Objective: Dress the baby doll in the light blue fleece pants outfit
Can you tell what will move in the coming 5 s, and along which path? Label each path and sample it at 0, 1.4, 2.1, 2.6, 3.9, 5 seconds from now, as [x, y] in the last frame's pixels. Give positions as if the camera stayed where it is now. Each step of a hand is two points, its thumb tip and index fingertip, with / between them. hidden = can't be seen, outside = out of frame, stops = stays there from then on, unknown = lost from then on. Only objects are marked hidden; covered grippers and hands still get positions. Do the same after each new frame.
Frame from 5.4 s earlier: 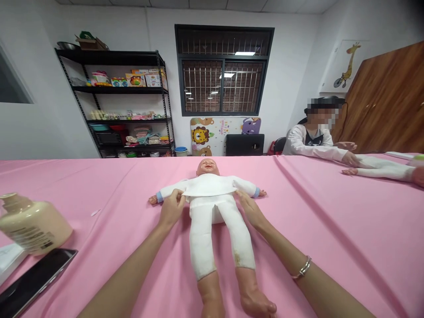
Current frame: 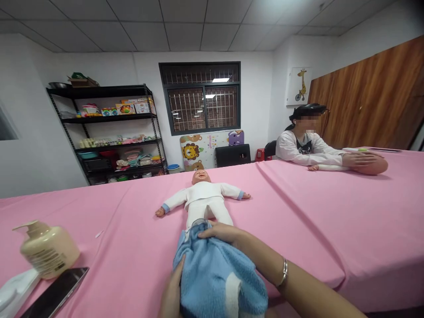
light blue fleece overalls: [215, 274] [213, 234] [213, 230] [211, 232] [208, 227] [208, 235]
left hand: [188, 252]/[195, 247] [191, 211]/[185, 215] [205, 216]/[200, 217] unknown
right hand: [197, 240]/[192, 231] [212, 208]/[219, 210] [212, 211]/[211, 207] [211, 213]/[209, 211] [216, 203]/[213, 200] unknown

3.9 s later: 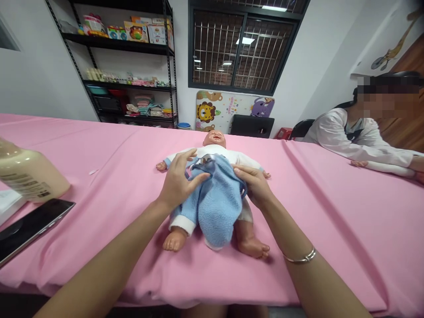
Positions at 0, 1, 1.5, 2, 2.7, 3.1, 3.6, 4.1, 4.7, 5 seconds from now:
baby doll in white top with blue cuffs: [213, 170] hidden hidden hidden [218, 162] [214, 169] [214, 169] [214, 169] [215, 171] [212, 176]
light blue fleece overalls: [213, 198] [211, 208] [208, 212] [208, 215] [206, 200] [208, 199] [215, 199] [214, 193] [215, 193] [213, 203]
left hand: [209, 174]/[197, 152] [205, 192]/[215, 190] [205, 201]/[216, 196] [215, 194]/[217, 199] [217, 165]/[214, 167] [213, 168]/[214, 169] [223, 174]/[218, 172] [211, 163]/[208, 153] [198, 168]/[196, 170] [200, 165]/[201, 163]

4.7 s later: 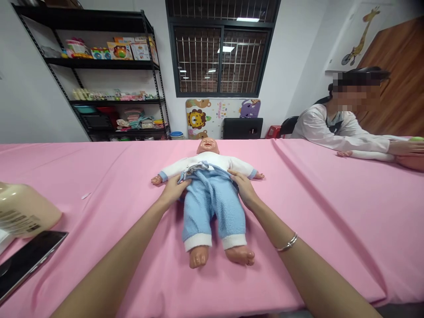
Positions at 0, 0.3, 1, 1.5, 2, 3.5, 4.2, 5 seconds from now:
baby doll in white top with blue cuffs: [209, 180] [206, 186] [206, 188] [206, 188] [206, 188] [208, 186] [208, 196] [208, 196]
light blue fleece overalls: [212, 201] [211, 212] [209, 209] [209, 208] [210, 210] [211, 205] [212, 211] [211, 215]
left hand: [192, 179]/[191, 181] [194, 176]/[195, 173] [189, 171]/[189, 167] [192, 177]/[187, 183] [185, 187]/[188, 189] [179, 176]/[181, 177] [184, 181]/[182, 178] [190, 178]/[196, 179]
right hand: [230, 177]/[225, 172] [218, 184]/[218, 183] [229, 174]/[226, 169] [230, 176]/[231, 180] [225, 181]/[227, 189] unknown

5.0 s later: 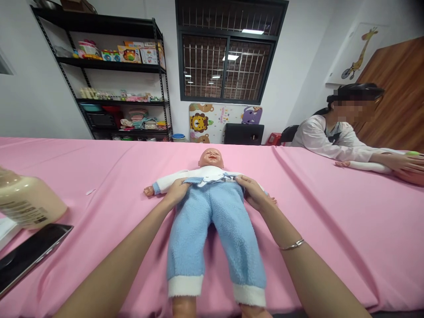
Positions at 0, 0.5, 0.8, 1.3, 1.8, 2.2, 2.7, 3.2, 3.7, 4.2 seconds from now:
right hand: [234, 180]/[232, 182] [227, 183]/[222, 183] [218, 189]/[215, 181] [219, 189]/[218, 187] [220, 189]/[215, 187] [225, 181]/[224, 181] [229, 179]/[237, 190] [233, 178]/[235, 181] [229, 182]/[235, 192] [234, 179]/[233, 178]

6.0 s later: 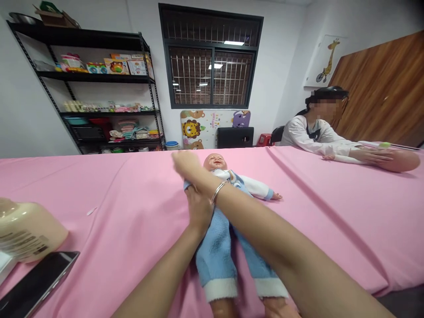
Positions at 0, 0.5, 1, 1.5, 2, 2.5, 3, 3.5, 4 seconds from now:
baby doll in white top with blue cuffs: [222, 205] [226, 200] [218, 201] [216, 200] [219, 202] [219, 202] [219, 202] [219, 202] [213, 202]
light blue fleece overalls: [222, 231] [230, 222] [225, 227] [223, 223] [224, 225] [221, 224] [228, 224] stops
left hand: [210, 193]/[202, 176] [204, 186]/[197, 179] [206, 185]/[201, 181] [156, 190]/[148, 189] [198, 187]/[194, 196] [199, 185]/[197, 183] [239, 185]/[237, 190] [236, 187]/[241, 180] [235, 180]/[241, 168]

